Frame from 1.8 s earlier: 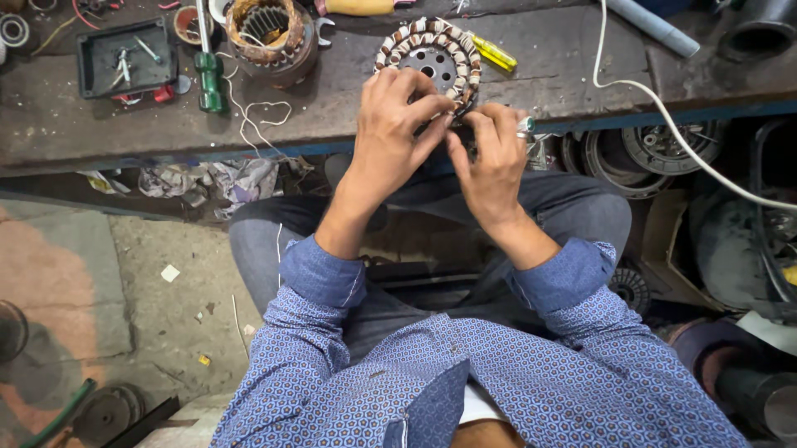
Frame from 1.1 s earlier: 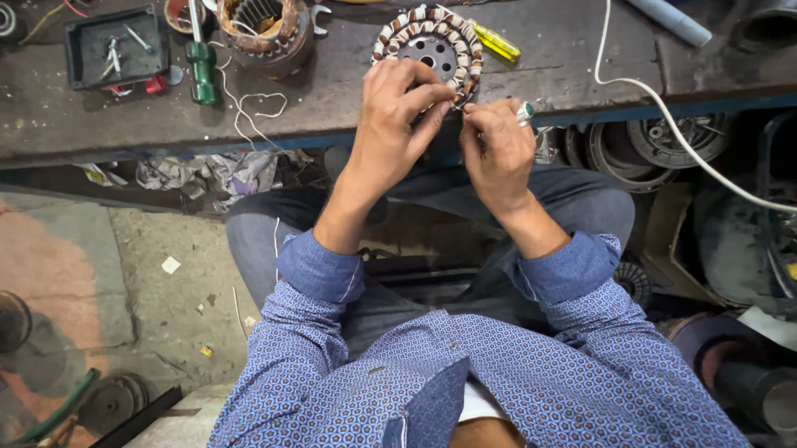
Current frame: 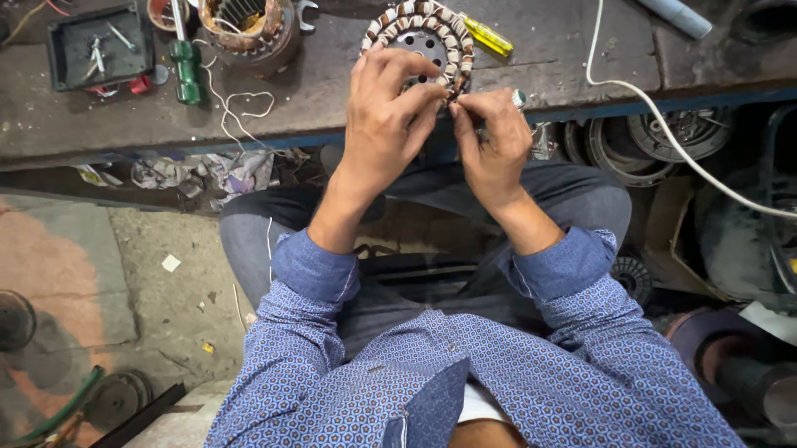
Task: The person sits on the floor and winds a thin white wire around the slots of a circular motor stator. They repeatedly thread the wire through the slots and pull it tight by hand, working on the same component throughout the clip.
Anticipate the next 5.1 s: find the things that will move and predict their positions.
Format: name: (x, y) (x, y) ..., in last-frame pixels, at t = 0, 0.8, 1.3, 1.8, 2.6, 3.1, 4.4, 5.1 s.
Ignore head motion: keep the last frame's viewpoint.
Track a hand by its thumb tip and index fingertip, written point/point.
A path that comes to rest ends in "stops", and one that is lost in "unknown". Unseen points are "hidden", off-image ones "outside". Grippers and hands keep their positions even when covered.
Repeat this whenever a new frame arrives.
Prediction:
thin white wire: (450, 101) (453, 111) (450, 106) hidden hidden (445, 122) stops
round stator with white-wrapped coils: (417, 56) (409, 61) (420, 55) (409, 59) (409, 72) (408, 73) (411, 65) (413, 70)
left hand: (437, 101)/(441, 85) (436, 113)/(451, 84) (437, 107)/(437, 93) (433, 105)/(434, 89) (432, 106)/(424, 92) (430, 116)/(425, 100) (431, 109)/(426, 96) (435, 111)/(430, 100)
right hand: (454, 104)/(463, 98) (466, 122)/(468, 109) (458, 119)/(462, 111) (454, 119)/(463, 112) (447, 135)/(453, 120) (452, 127)/(461, 117) stops

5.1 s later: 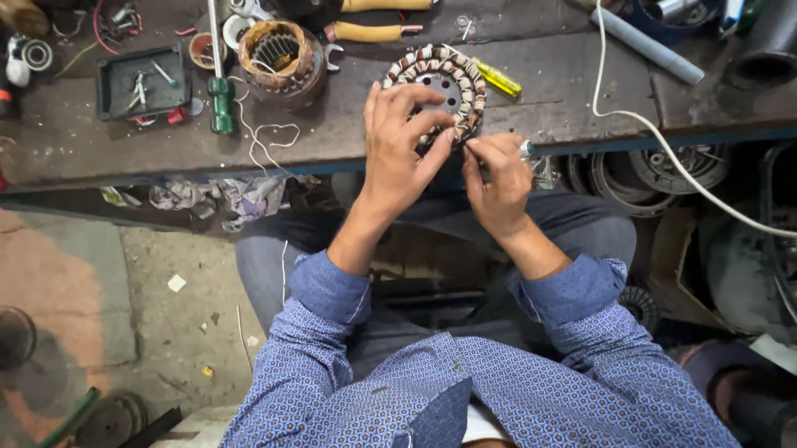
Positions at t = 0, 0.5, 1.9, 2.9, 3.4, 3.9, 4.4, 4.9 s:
left hand: (452, 132)/(448, 123) (449, 124)/(448, 117) (476, 143)/(478, 127) (460, 133)/(461, 122) (454, 135)/(463, 120) (450, 127)/(455, 117) (473, 154)/(478, 133) (451, 133)/(453, 119)
right hand: (466, 146)/(475, 138) (462, 149)/(468, 142) (469, 144)/(485, 123) (468, 137)/(478, 126) (470, 135)/(475, 133) (466, 132)/(471, 131) (476, 145)/(479, 135) (480, 129)/(487, 132)

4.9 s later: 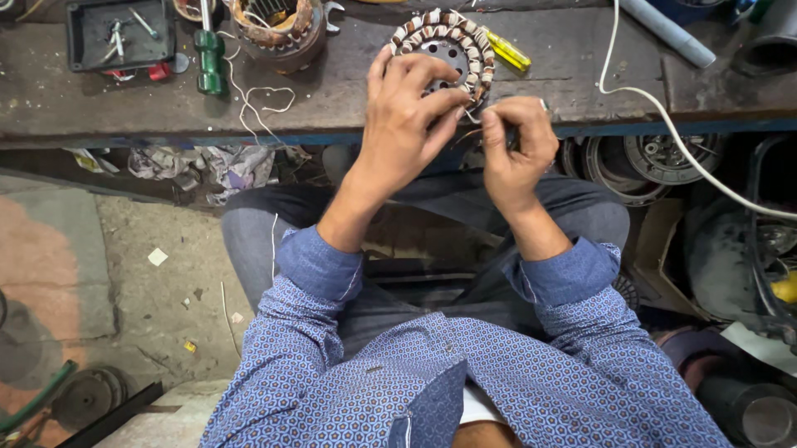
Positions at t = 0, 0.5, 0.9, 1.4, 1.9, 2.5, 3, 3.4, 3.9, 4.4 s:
thin white wire: (472, 118) (478, 118) (478, 118) (454, 110) (462, 119) (459, 106) (466, 122) (462, 128) stops
left hand: (459, 113)/(463, 98) (467, 112)/(469, 102) (460, 110)/(460, 96) (441, 101)/(453, 74) (454, 123)/(462, 108) (445, 96)/(449, 77) (446, 120)/(455, 88) (444, 125)/(447, 106) (423, 88)/(415, 85) (449, 114)/(432, 82)
right hand: (488, 111)/(496, 114) (491, 127)/(490, 113) (498, 118)/(495, 111) (452, 120)/(466, 102) (467, 126)/(474, 122) (454, 126)/(462, 96) (467, 145)/(474, 142) (476, 142)/(502, 154) (492, 109)/(504, 103) (462, 140)/(489, 119)

